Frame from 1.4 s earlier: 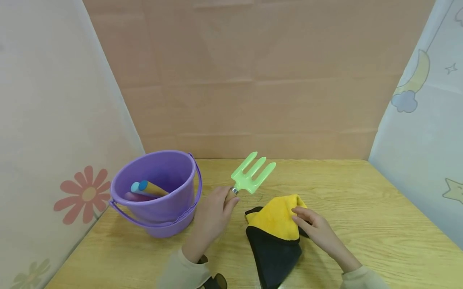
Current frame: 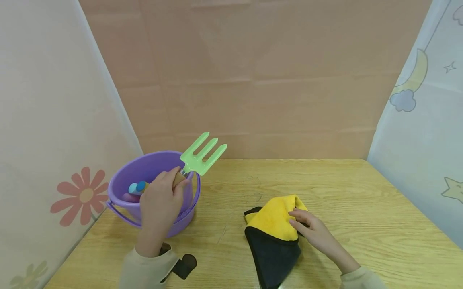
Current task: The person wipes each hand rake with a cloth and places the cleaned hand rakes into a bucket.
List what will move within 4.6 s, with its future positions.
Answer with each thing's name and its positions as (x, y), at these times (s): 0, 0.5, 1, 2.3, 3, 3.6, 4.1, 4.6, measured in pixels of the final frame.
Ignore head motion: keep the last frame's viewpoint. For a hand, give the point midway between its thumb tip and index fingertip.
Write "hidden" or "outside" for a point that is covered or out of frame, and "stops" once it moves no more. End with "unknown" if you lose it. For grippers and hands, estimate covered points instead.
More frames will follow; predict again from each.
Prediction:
green hand rake with wooden handle: (190, 165) (177, 166) (161, 164) (143, 176) (150, 180) (160, 191) (156, 190) hidden
left hand: (184, 177) (170, 178) (152, 181) (131, 186) (138, 193) (156, 193) (160, 190) (160, 189)

